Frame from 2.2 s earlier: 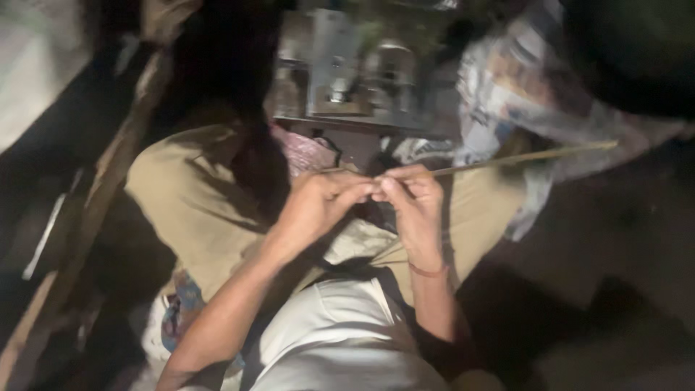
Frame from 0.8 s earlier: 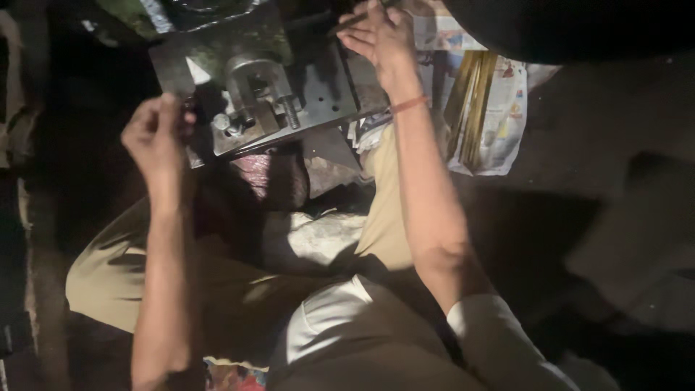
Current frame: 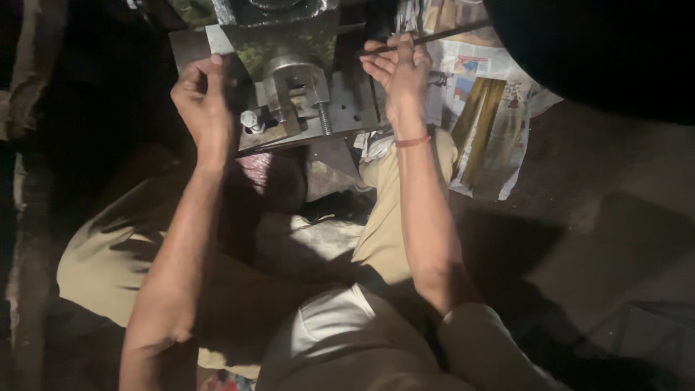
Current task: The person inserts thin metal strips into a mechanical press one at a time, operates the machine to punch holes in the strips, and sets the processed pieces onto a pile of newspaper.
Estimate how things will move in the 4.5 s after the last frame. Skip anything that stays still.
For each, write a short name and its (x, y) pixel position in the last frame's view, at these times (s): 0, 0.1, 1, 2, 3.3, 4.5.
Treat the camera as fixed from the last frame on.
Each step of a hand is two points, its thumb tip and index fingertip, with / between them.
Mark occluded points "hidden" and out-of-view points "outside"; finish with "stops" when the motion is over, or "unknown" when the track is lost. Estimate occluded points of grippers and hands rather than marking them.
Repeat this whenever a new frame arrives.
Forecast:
thin brass strip: (432, 37) (431, 38) (426, 34) (422, 38) (412, 43) (415, 41)
left hand: (215, 57)/(227, 73) (216, 57)/(227, 72) (199, 64)/(215, 72) (189, 71)/(206, 79) (189, 80)/(207, 96) (193, 84)/(209, 91)
right hand: (407, 33)/(393, 41) (408, 34)/(394, 42) (400, 31)/(386, 40) (402, 37)/(386, 39) (383, 50)/(370, 51) (401, 38)/(383, 37)

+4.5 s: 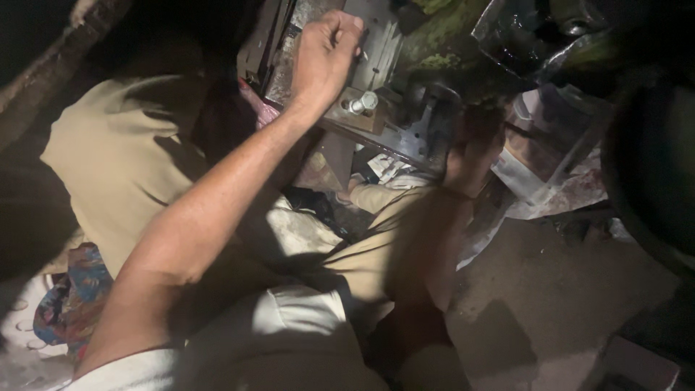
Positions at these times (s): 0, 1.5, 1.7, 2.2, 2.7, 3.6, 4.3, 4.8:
left hand: (357, 21)/(358, 37) (357, 22)/(357, 40) (357, 24)/(358, 37) (377, 33)/(370, 40) (386, 47)/(374, 67) (379, 49)/(371, 57) (385, 49)/(371, 62) (380, 48)/(367, 55)
right hand: (501, 117)/(490, 105) (475, 125)/(474, 114) (490, 119)/(482, 120) (498, 113)/(487, 109) (490, 110)/(493, 100) (492, 115)/(486, 110) (502, 113)/(497, 102) (503, 117)/(497, 112)

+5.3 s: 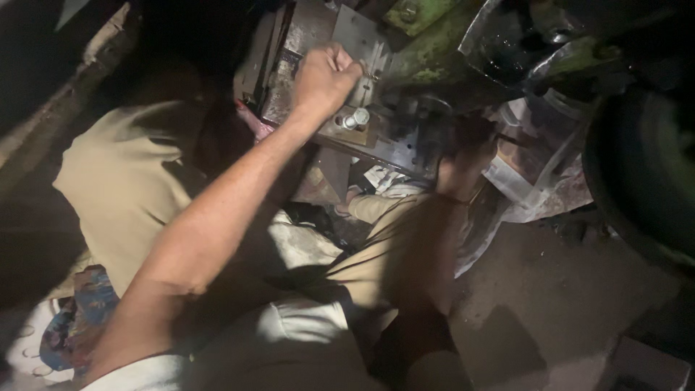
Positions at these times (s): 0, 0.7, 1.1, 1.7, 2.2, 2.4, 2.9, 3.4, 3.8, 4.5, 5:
thin brass strip: (500, 136) (502, 132) (501, 133) (437, 107) (437, 105) (436, 103) (432, 103) (428, 101) (429, 96) stops
left hand: (362, 63)/(347, 74) (363, 64)/(355, 77) (356, 64)/(348, 72) (356, 64)/(350, 75) (363, 63)/(361, 80) (364, 59)/(361, 78) (362, 62)/(358, 77) (366, 62)/(364, 77) (371, 64)/(369, 82) (363, 59)/(365, 78) (371, 64)/(367, 88)
right hand: (493, 123)/(474, 110) (471, 118)/(465, 111) (485, 137)/(466, 132) (465, 122)/(469, 117) (496, 123)/(485, 113) (477, 118)/(474, 111) (498, 123)/(485, 139) (482, 121)/(481, 118) (492, 119)/(485, 116) (497, 126)/(487, 119) (491, 124)/(486, 118)

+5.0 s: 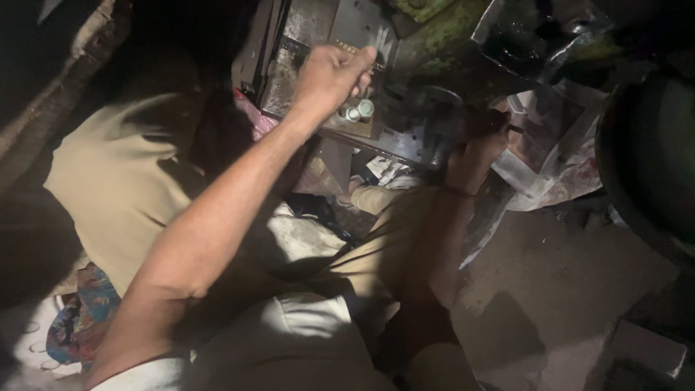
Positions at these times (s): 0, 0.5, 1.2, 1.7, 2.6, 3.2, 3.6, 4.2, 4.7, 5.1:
thin brass strip: (424, 85) (423, 81) (418, 82) (416, 84) (408, 82) (407, 81) (410, 82) (405, 83) stops
left hand: (368, 53)/(364, 78) (369, 50)/(369, 74) (360, 47)/(363, 74) (369, 51)/(368, 74) (373, 51)/(374, 72) (376, 56)/(372, 80) (381, 57)/(380, 76) (379, 53)/(379, 74) (373, 56)/(372, 77) (386, 60)/(381, 87)
right hand: (493, 114)/(488, 108) (500, 113)/(493, 102) (504, 119)/(486, 118) (496, 119)/(488, 108) (499, 122)/(494, 116) (506, 122)/(494, 110) (503, 122)/(494, 114) (507, 131)/(492, 125) (508, 135)/(490, 112) (504, 133)/(489, 117)

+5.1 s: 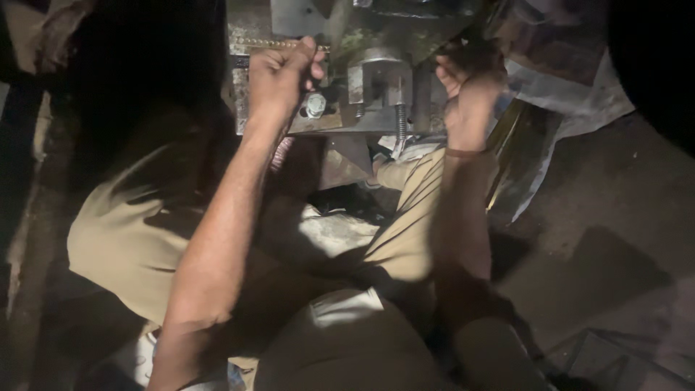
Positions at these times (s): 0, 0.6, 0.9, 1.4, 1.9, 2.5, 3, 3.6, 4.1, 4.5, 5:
thin brass strip: (353, 50) (359, 49) (358, 48) (349, 49) (345, 47) (340, 47) (334, 46) (332, 46) (327, 46) (326, 47) (321, 46)
left hand: (310, 39)/(321, 67) (306, 38)/(318, 58) (306, 39)/(317, 64) (317, 38)/(326, 61) (316, 41)/(325, 60) (310, 39)/(321, 58) (316, 38)/(326, 62) (317, 37)/(328, 53) (308, 36)/(321, 56) (307, 34)/(317, 63) (317, 40)/(327, 60)
right hand: (498, 50)/(475, 40) (493, 54)/(466, 48) (499, 43)/(472, 47) (493, 45)/(467, 48) (487, 50)/(464, 45) (485, 46)/(467, 49) (484, 53)/(464, 49) (482, 46)/(461, 46) (476, 45)/(460, 47) (477, 48)/(460, 48) (472, 45)/(458, 47)

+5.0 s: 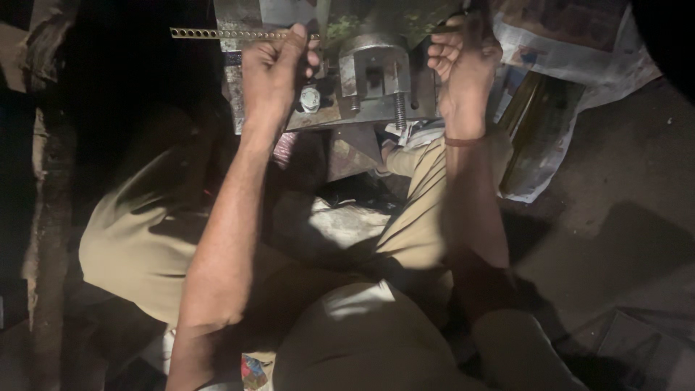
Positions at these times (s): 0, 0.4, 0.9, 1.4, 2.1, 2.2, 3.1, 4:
thin brass strip: (309, 37) (307, 40) (303, 41) (299, 40) (282, 40) (282, 41) (277, 41) (268, 41)
left hand: (302, 31)/(316, 51) (294, 30)/(311, 50) (288, 32)/(306, 53) (291, 33)/(307, 52) (281, 37)/(297, 62) (280, 36)/(296, 65) (283, 39)/(299, 63) (277, 41)/(293, 63)
right hand: (471, 20)/(456, 23) (469, 28)/(450, 31) (466, 40)/(451, 43) (470, 39)/(443, 53) (439, 33)/(430, 43) (441, 30)/(432, 44) (432, 60)/(430, 27) (436, 53)/(431, 26)

